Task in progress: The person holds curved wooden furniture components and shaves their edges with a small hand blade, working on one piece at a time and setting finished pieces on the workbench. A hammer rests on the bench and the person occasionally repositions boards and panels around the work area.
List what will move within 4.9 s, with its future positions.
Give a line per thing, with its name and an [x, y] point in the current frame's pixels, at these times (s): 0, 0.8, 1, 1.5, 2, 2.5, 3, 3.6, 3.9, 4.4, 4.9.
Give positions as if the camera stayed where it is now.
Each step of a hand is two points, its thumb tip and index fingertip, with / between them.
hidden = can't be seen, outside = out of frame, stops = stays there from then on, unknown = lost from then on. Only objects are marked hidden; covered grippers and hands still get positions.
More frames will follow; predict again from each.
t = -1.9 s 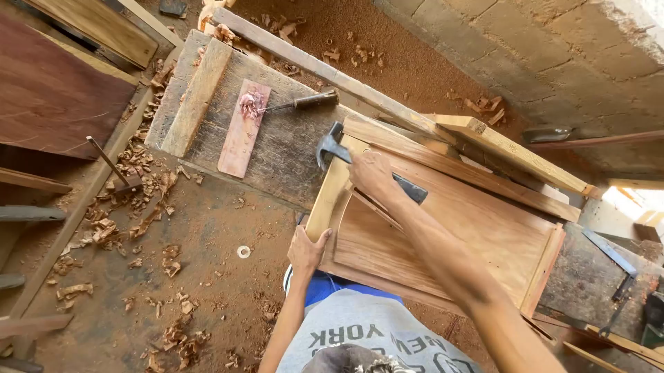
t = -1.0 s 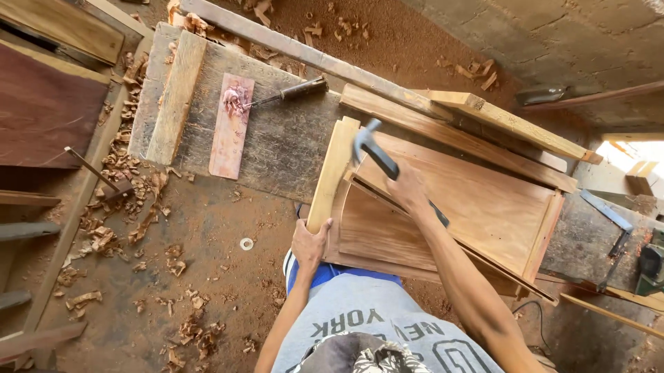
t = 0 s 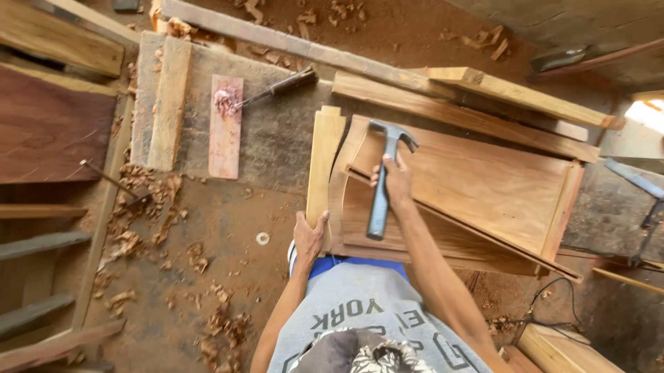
black claw hammer: [386, 171] [427, 159] [429, 152] [405, 140] [430, 149] [436, 149] stops
curved pale wooden rail with tenons: [321, 174] [322, 163] [324, 162] [306, 164] [305, 170] [285, 184] [286, 165] [334, 155] stops
long grooved wooden strip: [463, 225] [463, 225] [463, 225] [463, 225] [463, 225] [463, 225] [463, 225] [463, 225] [450, 225] [445, 226] [411, 204]
short straight reddish wooden rail: [562, 212] [562, 212] [562, 212] [562, 212] [562, 212] [562, 212] [562, 212] [562, 212] [562, 212] [562, 212] [576, 222]
left hand: [327, 213]/[309, 217] [332, 183]/[314, 194] [336, 195]/[310, 198] [322, 197]/[308, 205] [323, 201]/[308, 209] [311, 205]/[298, 215] [304, 206]/[271, 201] [326, 197]/[303, 206] [347, 197]/[323, 205] [450, 226]/[451, 219] [441, 201]/[449, 195]
right hand: [385, 155]/[383, 148] [425, 172]/[434, 164] [422, 159]/[428, 134] [405, 149]/[398, 134] [430, 162]/[437, 149] [397, 176]/[401, 170] [343, 212]/[335, 207] [545, 290]/[526, 287] [538, 297]/[515, 288] [549, 301]/[526, 282] [559, 267]/[547, 261]

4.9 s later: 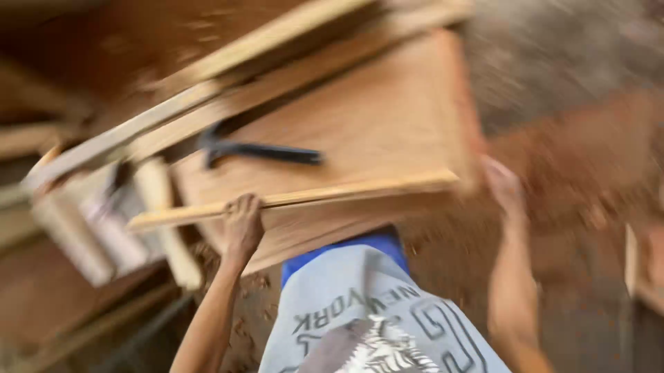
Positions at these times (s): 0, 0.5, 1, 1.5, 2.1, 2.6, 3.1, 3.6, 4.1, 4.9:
curved pale wooden rail with tenons: [166, 228] [166, 228] [166, 228] [166, 228] [148, 260] [123, 262] [123, 262] [91, 295] [28, 328] [79, 268]
long grooved wooden strip: [296, 199] [274, 211] [269, 205] [299, 214] [292, 181] stops
short straight reddish wooden rail: [462, 104] [441, 101] [456, 94] [487, 73] [403, 143] stops
dark-handled chisel: [116, 178] [116, 178] [116, 178] [116, 178] [116, 178] [113, 194] [143, 219] [181, 200] [149, 241] [133, 239]
small pink board with glue paste: [114, 230] [114, 230] [114, 230] [114, 230] [114, 230] [94, 243] [125, 235] [135, 244] stops
left hand: [257, 213]/[261, 202] [288, 214]/[287, 196] [289, 211]/[287, 193] [301, 219]/[298, 206] [136, 312]/[125, 312] [85, 288]/[68, 288] [115, 264]/[93, 257] [98, 305]/[85, 296] [41, 324]/[49, 326] [93, 274]/[76, 279]
right hand: [490, 164]/[485, 160] [468, 147]/[475, 170] [488, 140]/[488, 164] [494, 138]/[516, 136] [130, 226]/[116, 216] [87, 208]/[78, 207] [99, 251]/[102, 236] [148, 223]/[148, 215] [108, 259]/[108, 254] [100, 253]/[90, 250]

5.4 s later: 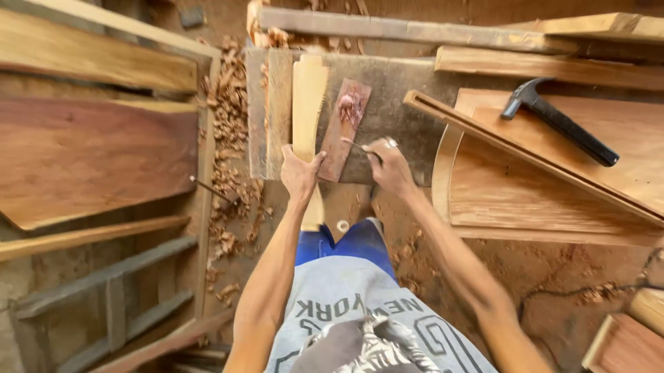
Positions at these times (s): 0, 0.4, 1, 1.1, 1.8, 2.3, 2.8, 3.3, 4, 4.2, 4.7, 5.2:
curved pale wooden rail with tenons: [306, 140] [244, 151] [208, 172] [198, 176] [202, 170] [307, 147] [318, 149] [213, 137] [189, 178] [187, 180] [193, 180] [187, 182]
dark-handled chisel: [371, 153] [417, 232] [435, 243] [435, 248] [476, 222] [390, 153] [377, 145] [405, 198] [425, 217] [417, 220] [441, 219] [419, 218]
left hand: [322, 155]/[295, 152] [242, 147]/[250, 130] [181, 179]/[200, 140] [177, 188]/[187, 151] [188, 181]/[205, 141] [325, 164]/[298, 155] [323, 171]/[305, 146] [205, 125]/[223, 118] [171, 170]/[185, 149] [168, 173]/[178, 148] [167, 174]/[194, 157] [162, 179]/[191, 159]
right hand: [374, 155]/[369, 150] [418, 262]/[420, 243] [419, 273]/[411, 254] [417, 277]/[406, 255] [451, 256]/[433, 242] [390, 161]/[383, 153] [379, 144]/[369, 139] [396, 220]/[390, 206] [412, 242]/[395, 225] [397, 246]/[383, 225] [410, 241]/[397, 228] [400, 246]/[389, 233]

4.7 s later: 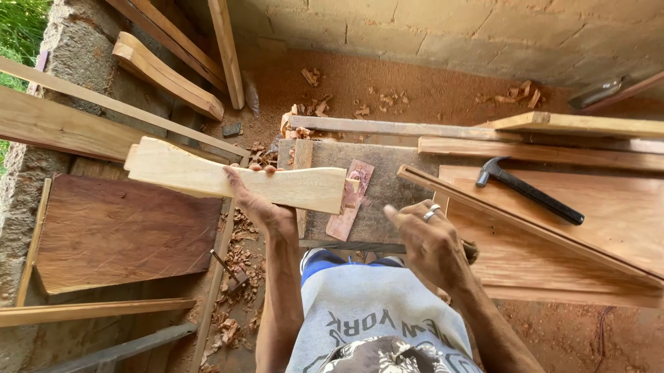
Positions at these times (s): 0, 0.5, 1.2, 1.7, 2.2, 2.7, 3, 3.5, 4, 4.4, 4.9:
curved pale wooden rail with tenons: [239, 181] [235, 181] [246, 182] [229, 163] [329, 218] [322, 210] [278, 169] [249, 168] [242, 171] [241, 173] [233, 177]
dark-handled chisel: [425, 228] [407, 225] [395, 240] [410, 222] [384, 185] [383, 181] [414, 209] [440, 227] [457, 233] [461, 218] [451, 224]
left hand: [225, 171]/[240, 168] [222, 173]/[239, 168] [229, 172]/[240, 164] [240, 160]/[230, 169] [341, 223]/[326, 213] [333, 206]/[324, 204] [285, 164]/[292, 150] [240, 151]/[266, 147] [231, 157]/[258, 153] [235, 157]/[262, 153] [225, 160]/[255, 156]
right hand: [398, 226]/[386, 213] [389, 225]/[379, 210] [386, 226]/[387, 228] [396, 227]/[394, 221] [372, 179]/[365, 175] [373, 185]/[367, 181] [407, 202]/[400, 193] [419, 227]/[409, 212] [429, 238]/[411, 225] [428, 222]/[409, 211] [435, 222]/[416, 200]

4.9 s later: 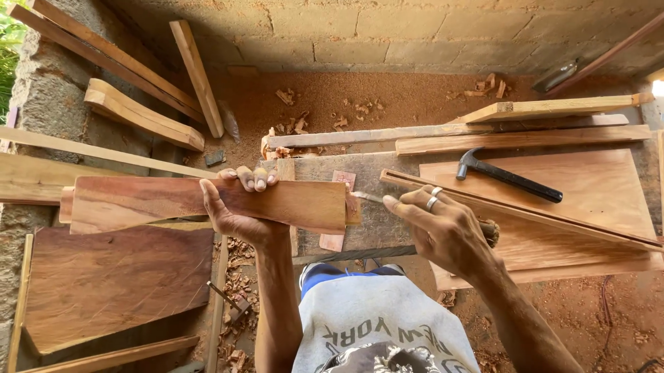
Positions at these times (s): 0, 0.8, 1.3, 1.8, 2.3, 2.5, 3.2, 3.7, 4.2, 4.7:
curved pale wooden rail with tenons: [210, 200] [292, 208] [313, 230] [251, 200] [241, 199] [235, 200] [236, 203] [233, 204] [234, 199] [258, 187]
dark-handled chisel: [425, 216] [374, 202] [370, 195] [386, 217] [409, 237] [439, 237] [415, 224] [442, 226] [431, 214] [377, 191]
left hand: [200, 185]/[229, 177] [306, 215]/[303, 207] [322, 230]/[319, 231] [257, 182]/[270, 184] [230, 183]/[248, 181] [230, 185]/[247, 182] [226, 188]/[245, 184] [227, 188]/[245, 186] [219, 190]/[240, 184] [279, 195]/[271, 191]
right hand: [410, 216]/[388, 197] [368, 202]/[362, 198] [359, 190]/[354, 190] [378, 221]/[369, 211] [395, 238]/[380, 221] [414, 243]/[393, 228] [399, 230]/[383, 219] [416, 234]/[393, 222] [405, 219]/[390, 203] [375, 192]/[368, 186]

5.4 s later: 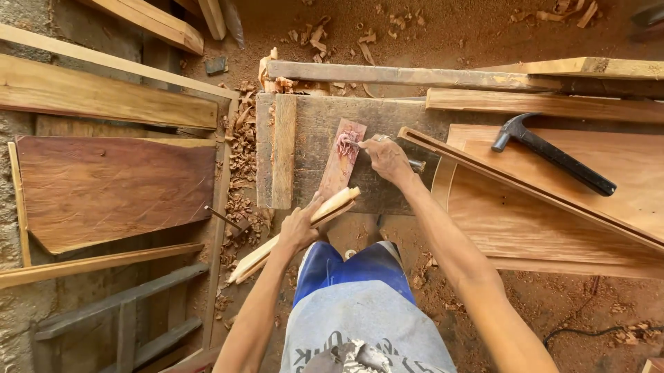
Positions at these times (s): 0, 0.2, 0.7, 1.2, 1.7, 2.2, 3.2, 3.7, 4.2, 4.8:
curved pale wooden rail with tenons: [294, 235] [293, 238] [250, 226] [238, 236] [230, 243] [225, 249] [223, 249] [264, 266] [289, 242] [269, 261]
dark-handled chisel: [389, 155] [392, 159] [426, 232] [453, 265] [476, 284] [470, 250] [468, 275] [380, 160] [385, 163] [393, 184]
left hand: [313, 227]/[320, 193] [312, 232]/[321, 197] [307, 240]/[306, 201] [300, 251]/[305, 213] [298, 254]/[292, 217] [307, 263]/[301, 225] [306, 265]/[288, 217] [309, 235]/[295, 215] [321, 213]/[314, 199] [320, 252]/[300, 209]
right hand: [369, 148]/[361, 145] [371, 154]/[363, 154] [419, 237]/[407, 222] [424, 264]/[399, 251] [445, 285]/[418, 277] [435, 257]/[405, 253] [434, 268]/[417, 260] [375, 157]/[368, 151] [371, 155]/[366, 150] [392, 187]/[385, 180]

